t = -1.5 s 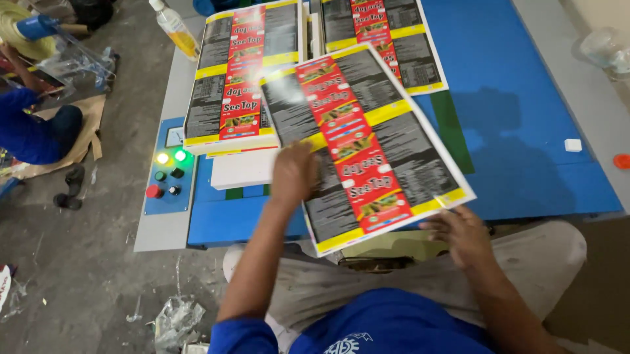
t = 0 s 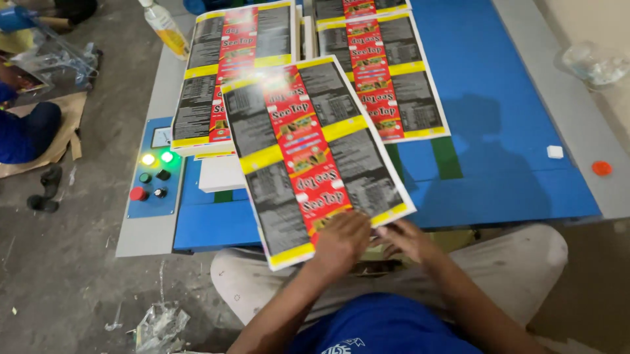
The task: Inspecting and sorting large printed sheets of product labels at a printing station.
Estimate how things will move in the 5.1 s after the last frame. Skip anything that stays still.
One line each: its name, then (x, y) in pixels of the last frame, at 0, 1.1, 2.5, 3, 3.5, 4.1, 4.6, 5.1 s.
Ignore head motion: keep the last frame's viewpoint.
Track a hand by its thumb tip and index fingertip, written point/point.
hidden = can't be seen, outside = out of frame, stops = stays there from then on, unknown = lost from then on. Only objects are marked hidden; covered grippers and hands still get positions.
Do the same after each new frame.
red, black and yellow label sheet: (303, 146) (377, 141) (350, 45) (350, 45) (350, 45) hidden hidden hidden
red, black and yellow label sheet: (236, 57) (233, 75) (390, 151) (368, 141) (344, 102) stops
red, black and yellow label sheet: hidden hidden (240, 68) (238, 77) (241, 82) (334, 149) (402, 161) (382, 130)
left hand: (365, 237)/(367, 224) (266, 137)/(267, 133) (299, 151)/(274, 126) (272, 141)/(274, 136) (278, 150)/(279, 151) (345, 187)/(344, 171) (277, 142)/(270, 130) (267, 137)/(268, 131)
right hand: (387, 227)/(381, 221) (450, 212)/(446, 209) (490, 236)/(484, 231) (465, 223)/(457, 220) (441, 190)/(439, 177) (438, 222)/(430, 219) (496, 248)/(490, 243) (456, 197)/(452, 194)

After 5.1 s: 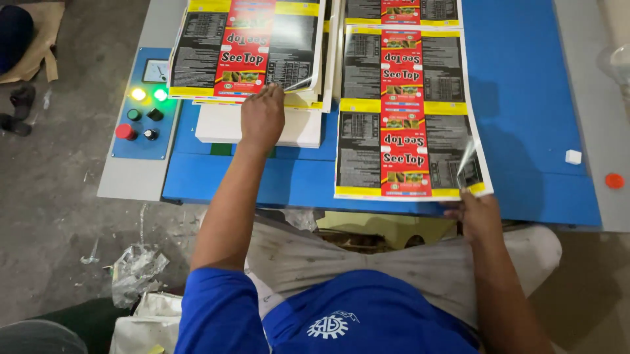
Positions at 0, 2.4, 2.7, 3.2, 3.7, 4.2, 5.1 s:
red, black and yellow label sheet: (404, 108) hidden hidden outside hidden hidden hidden
red, black and yellow label sheet: (247, 28) (420, 72) (413, 51) outside stops
red, black and yellow label sheet: hidden (270, 26) (270, 26) (270, 40) (347, 92) (423, 115) (411, 45)
red, black and yellow label sheet: hidden hidden hidden hidden (268, 16) (272, 25) (319, 76)
right hand: (463, 190)/(459, 186) (467, 159)/(465, 156) (451, 125)/(448, 123) (418, 196)/(416, 186) (410, 187)/(405, 183) (470, 206)/(466, 203) (406, 185)/(400, 176)

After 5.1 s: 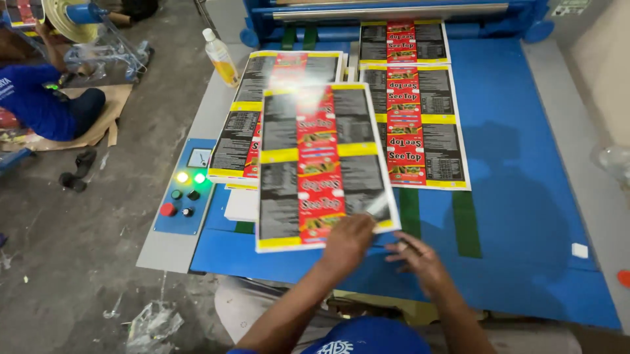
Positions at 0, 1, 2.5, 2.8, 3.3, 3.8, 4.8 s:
red, black and yellow label sheet: (318, 152) (414, 184) (406, 80) (406, 80) (406, 80) (406, 80) hidden
red, black and yellow label sheet: (276, 75) (280, 103) (404, 182) (423, 196) (406, 159) (406, 81) (406, 81)
red, black and yellow label sheet: hidden hidden (280, 99) (279, 101) (299, 130) (329, 162) (420, 199)
red, black and yellow label sheet: hidden hidden hidden hidden hidden (261, 100) (282, 105)
left hand: (368, 235)/(371, 221) (292, 168)/(295, 162) (316, 186)/(297, 160) (298, 179)/(293, 167) (320, 200)/(317, 204) (385, 251)/(384, 240) (301, 177)/(297, 169)
right hand: (406, 242)/(401, 232) (485, 285)/(479, 282) (476, 280)/(472, 276) (488, 295)/(482, 291) (456, 234)/(452, 233) (409, 259)/(401, 249) (490, 299)/(484, 294)

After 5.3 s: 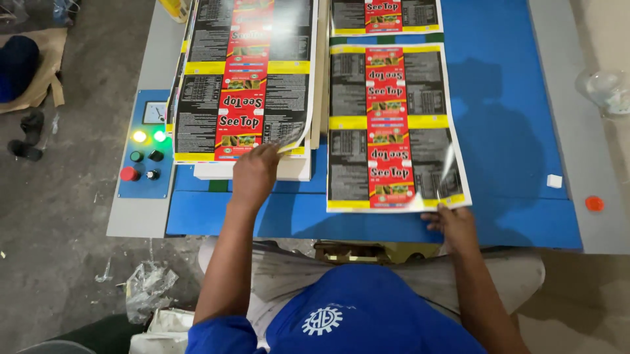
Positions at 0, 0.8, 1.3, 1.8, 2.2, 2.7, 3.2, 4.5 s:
red, black and yellow label sheet: (387, 122) (385, 42) (383, 15) (383, 15) (383, 15) (383, 15) (383, 15) hidden
red, black and yellow label sheet: (246, 68) (247, 66) (293, 108) (396, 112) (421, 137) (413, 133) (401, 60) (459, 105)
red, black and yellow label sheet: hidden hidden hidden (298, 97) (292, 92) (288, 77) (295, 88) (299, 89)
left hand: (278, 156)/(276, 151) (275, 163)/(276, 153) (356, 198)/(359, 183) (327, 175)/(314, 151) (315, 192)/(304, 149) (262, 172)/(264, 155) (275, 191)/(282, 169) (74, 131)/(91, 139)
right hand: (440, 205)/(436, 203) (429, 111)/(425, 110) (380, 198)/(371, 189) (469, 204)/(466, 198) (485, 224)/(480, 218) (471, 213)/(464, 210) (458, 121)/(455, 117) (563, 188)/(554, 184)

